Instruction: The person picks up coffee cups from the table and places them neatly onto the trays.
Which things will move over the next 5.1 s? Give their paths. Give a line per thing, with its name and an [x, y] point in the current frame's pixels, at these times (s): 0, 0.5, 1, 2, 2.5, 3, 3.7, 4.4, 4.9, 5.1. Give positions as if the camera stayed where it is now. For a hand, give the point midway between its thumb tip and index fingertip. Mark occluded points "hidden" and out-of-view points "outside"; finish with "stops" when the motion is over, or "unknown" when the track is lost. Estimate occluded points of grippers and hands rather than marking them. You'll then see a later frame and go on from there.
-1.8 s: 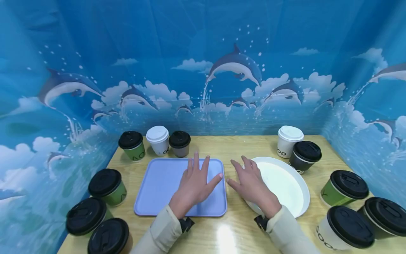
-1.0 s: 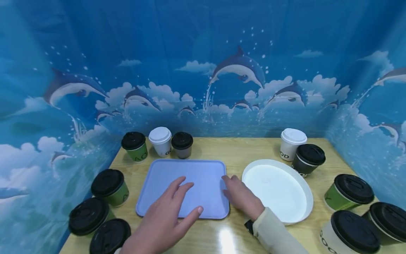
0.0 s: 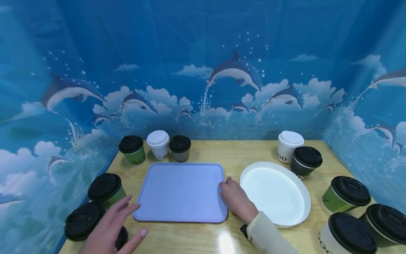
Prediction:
brown paper cup with black lid: [119, 238] [119, 238] [119, 238] [119, 238] [119, 238] [119, 238] [119, 238] [118, 233] [127, 226] [132, 222]
left hand: [146, 215] [119, 216] [112, 225] unknown

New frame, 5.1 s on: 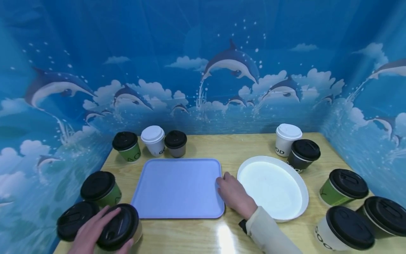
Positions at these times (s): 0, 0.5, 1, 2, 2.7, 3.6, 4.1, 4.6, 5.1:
brown paper cup with black lid: [121, 228] [125, 220] [134, 212] [146, 198] [148, 189] [152, 183] [154, 182] stops
left hand: [127, 222] [131, 215] [140, 207] [152, 192] [152, 184] [156, 178] [157, 177] [159, 174] [158, 173]

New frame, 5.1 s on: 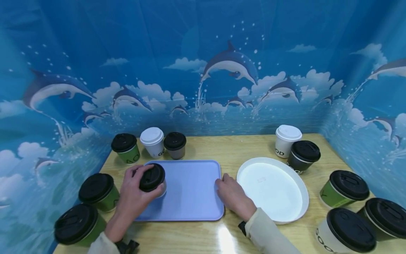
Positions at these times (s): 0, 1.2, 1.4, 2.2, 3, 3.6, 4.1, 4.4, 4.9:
brown paper cup with black lid: [154, 181] [152, 178] [151, 178] [149, 176] [148, 173] [147, 172] [148, 170] stops
left hand: [157, 175] [155, 171] [154, 171] [152, 170] [150, 168] [149, 166] [149, 164] [148, 164] [146, 164]

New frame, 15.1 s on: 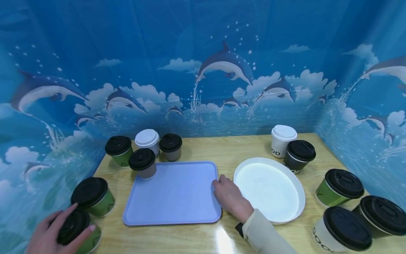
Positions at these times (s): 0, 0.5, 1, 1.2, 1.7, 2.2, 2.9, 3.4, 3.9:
green paper cup with black lid: [79, 231] [79, 230] [81, 230] [80, 229] [84, 229] [86, 226] [87, 226] [93, 220] [99, 217]
left hand: [82, 216] [81, 217] [82, 216] [81, 214] [82, 212] [83, 211] [86, 210] [92, 204] [98, 202]

